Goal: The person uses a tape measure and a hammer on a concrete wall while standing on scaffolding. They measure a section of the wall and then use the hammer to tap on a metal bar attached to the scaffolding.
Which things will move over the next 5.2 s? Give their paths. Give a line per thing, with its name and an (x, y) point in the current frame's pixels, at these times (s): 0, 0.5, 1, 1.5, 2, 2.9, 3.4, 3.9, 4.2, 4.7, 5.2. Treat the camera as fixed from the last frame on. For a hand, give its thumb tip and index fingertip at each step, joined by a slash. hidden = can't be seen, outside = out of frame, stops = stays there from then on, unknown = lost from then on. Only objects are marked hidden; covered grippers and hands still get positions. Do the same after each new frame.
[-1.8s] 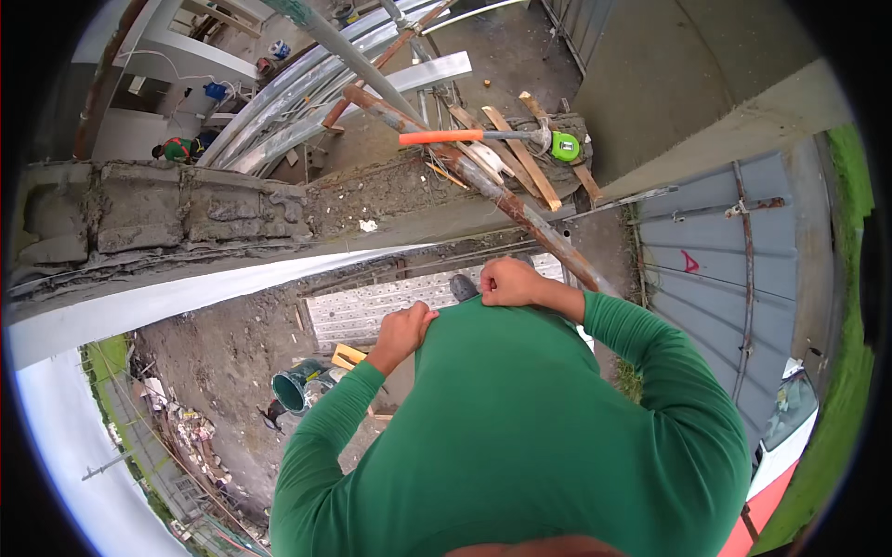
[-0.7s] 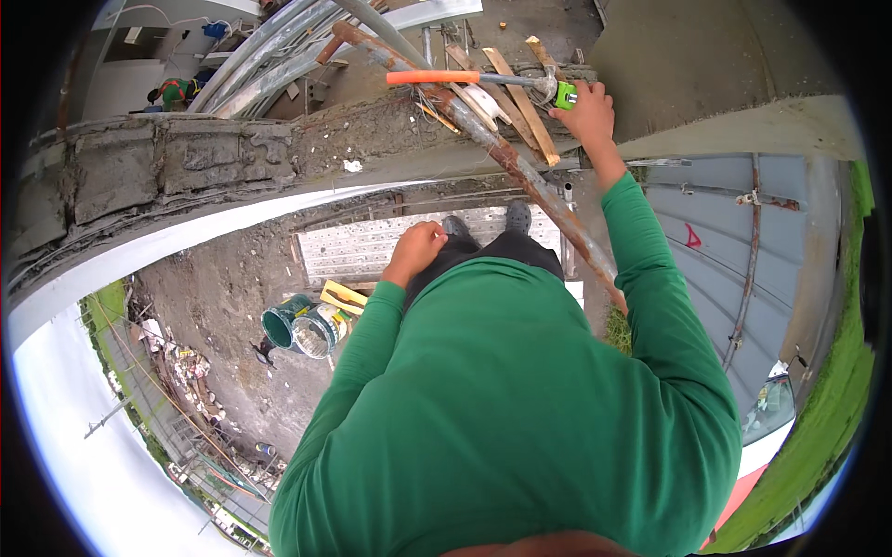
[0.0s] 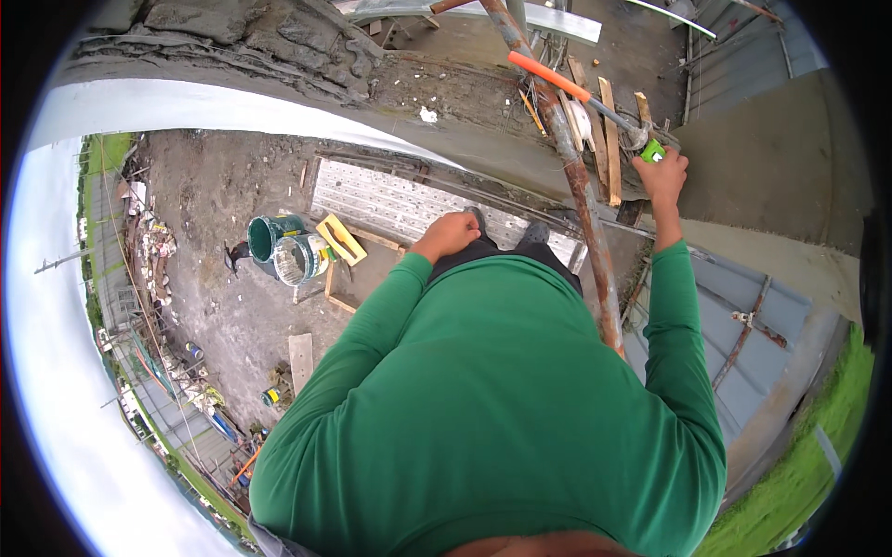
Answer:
left hand: (477, 233)/(475, 228) (470, 239)/(468, 233) (475, 241)/(472, 234) (469, 240)/(469, 231) (412, 232)/(424, 223) (387, 196)/(389, 196) (383, 224)/(383, 225) (382, 198)/(382, 204) (380, 204)/(381, 208) (370, 202)/(373, 200) (369, 197)/(373, 196)
right hand: (639, 159)/(667, 147) (634, 161)/(664, 150) (631, 167)/(664, 151) (639, 162)/(664, 151) (574, 203)/(592, 186) (595, 193)/(610, 187) (602, 191)/(613, 191) (601, 192)/(613, 191) (598, 194)/(609, 190) (587, 187)/(605, 178) (582, 196)/(605, 187)

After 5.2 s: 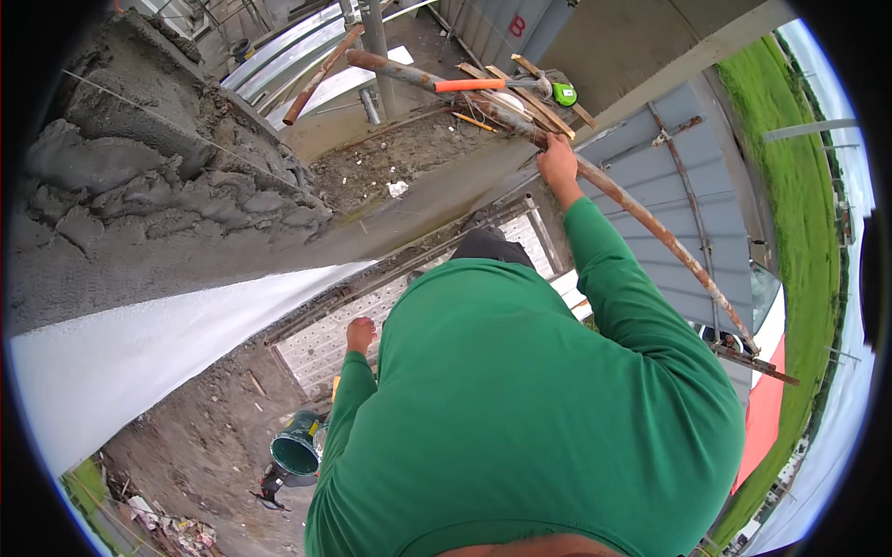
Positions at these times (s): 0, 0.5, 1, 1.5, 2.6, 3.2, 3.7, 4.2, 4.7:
wooden spool of green plumb line string: hidden hidden hidden (446, 385) (466, 362) (462, 370) (427, 340) (399, 288) (318, 282)
left hand: (371, 323)/(372, 319) (391, 326)/(391, 322) (410, 322)/(407, 321) (456, 348)/(460, 347) (464, 364)/(463, 363) (456, 367)/(463, 370) (428, 329)/(430, 330) (409, 291)/(398, 292) (316, 269)/(330, 255)
right hand: (543, 154)/(549, 135) (538, 133)/(540, 129) (497, 106)/(499, 101) (459, 264)/(447, 260) (454, 343)/(450, 351) (455, 343)/(451, 348) (429, 317)/(407, 327) (409, 270)/(409, 269) (382, 274)/(384, 279)

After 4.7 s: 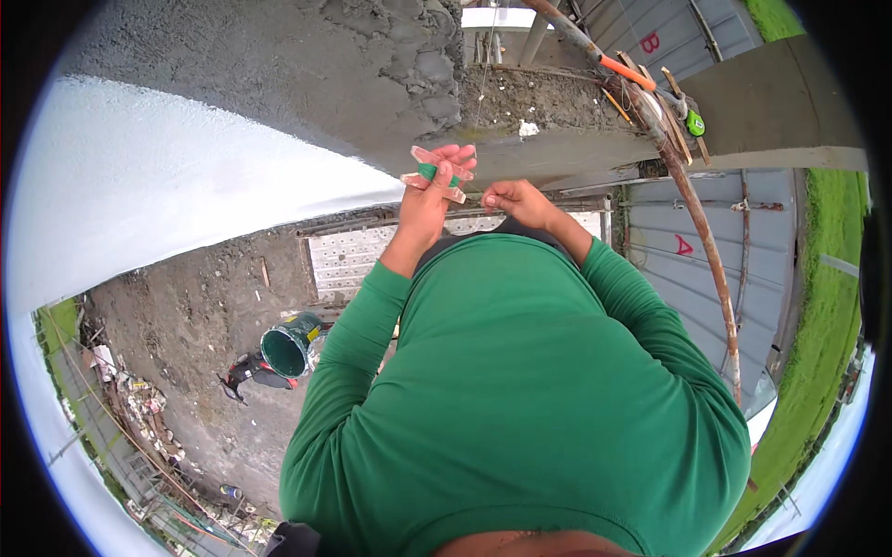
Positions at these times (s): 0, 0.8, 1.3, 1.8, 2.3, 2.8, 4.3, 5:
wooden spool of green plumb line string: (438, 174) (472, 206) (544, 223) (616, 262) (622, 276) (619, 264) stops
metal plumb bob: hidden hidden (505, 227) (594, 255) (575, 265) (586, 248) (584, 266) (585, 253)
left hand: (443, 160)/(461, 155) (472, 227)/(465, 201) (503, 184)/(499, 176) (476, 152)/(474, 147) (477, 153)/(474, 147) (479, 154)/(474, 155) (474, 150)/(472, 147) (478, 153)/(477, 153)
right hand: (487, 201)/(484, 206) (480, 229)/(479, 212) (549, 207)/(536, 213) (624, 250)/(612, 251) (630, 263)/(618, 265) (625, 250)/(614, 254) (629, 262)/(618, 267) (627, 255)/(617, 260)

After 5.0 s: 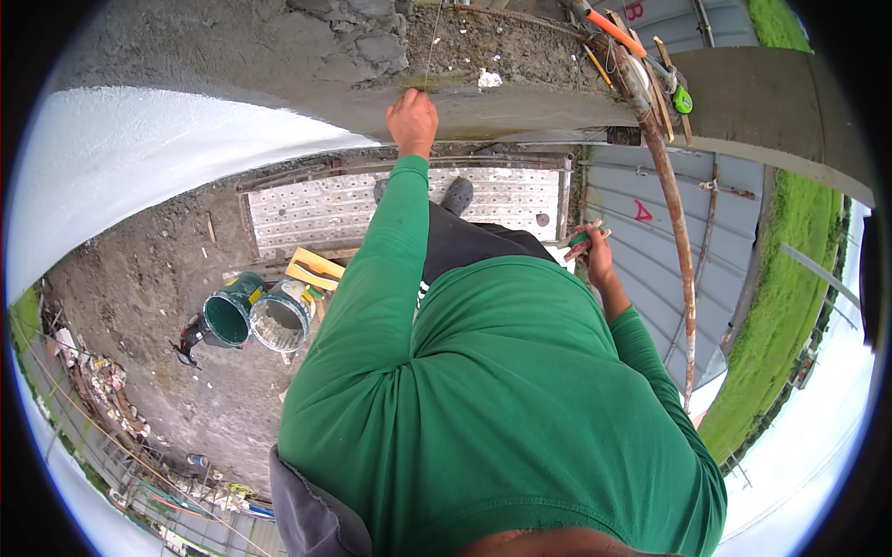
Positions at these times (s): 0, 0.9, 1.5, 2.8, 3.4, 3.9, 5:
wooden spool of green plumb line string: (581, 240) (583, 235) (570, 216) (342, 117) (311, 139) (372, 217) hidden
metal plumb bob: (542, 219) (543, 218) (537, 216) hidden (414, 185) (471, 216) (551, 282)
left hand: (429, 102)/(427, 102) (421, 103)/(417, 98) (432, 116)/(428, 115) (302, 90)/(332, 77) (280, 91)/(319, 67) (375, 232)/(387, 179) unknown
right hand: (589, 225)/(578, 229) (592, 222)/(579, 225) (578, 203)/(566, 206) (409, 160)/(399, 165) (413, 159)/(402, 160) (451, 154)/(439, 157) (558, 172)/(502, 181)

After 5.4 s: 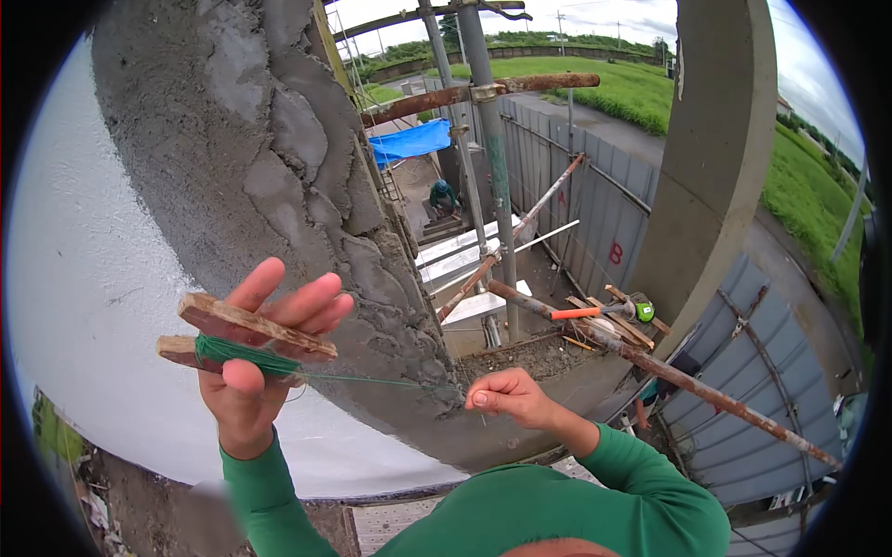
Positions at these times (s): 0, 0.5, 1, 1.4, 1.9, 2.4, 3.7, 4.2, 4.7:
wooden spool of green plumb line string: (245, 348) (283, 337) (218, 177) hidden outside hidden hidden hidden hidden
left hand: (255, 375)/(289, 275) (284, 374)/(306, 328) (220, 253)/(252, 199) unknown
right hand: (479, 395)/(469, 405) (506, 359)/(495, 365) (505, 319)/(489, 325) (475, 309)/(459, 314) (468, 323)/(454, 327) (459, 387)/(454, 388) (466, 393)/(461, 391) (470, 392)/(468, 390) (533, 338)/(520, 340)

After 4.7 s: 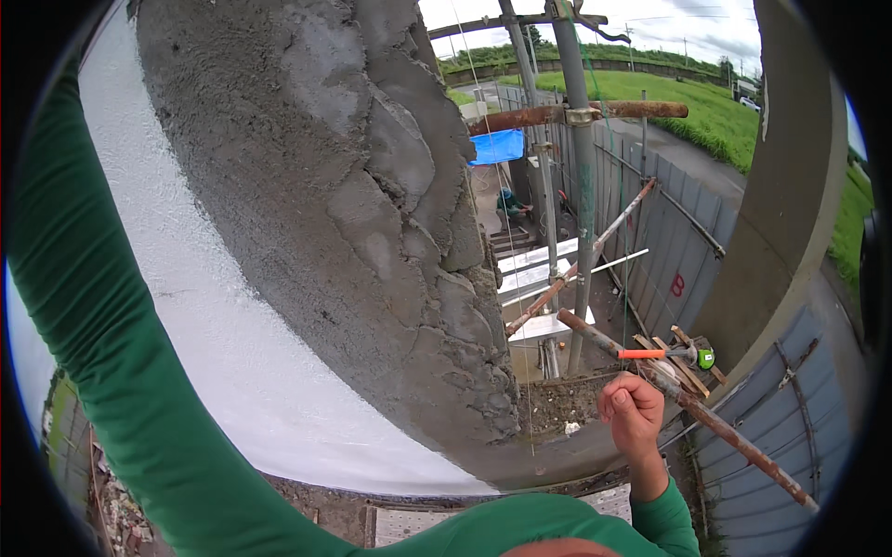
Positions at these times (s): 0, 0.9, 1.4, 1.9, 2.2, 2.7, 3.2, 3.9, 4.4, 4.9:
right hand: (619, 393)/(605, 393) (589, 379)/(574, 378) (525, 434)/(517, 432) (528, 418)/(522, 419) (570, 397)/(564, 395) (574, 398)/(571, 393) (533, 427)/(531, 417) (478, 456)/(468, 437) (490, 462)/(483, 452) (525, 442)/(528, 441)

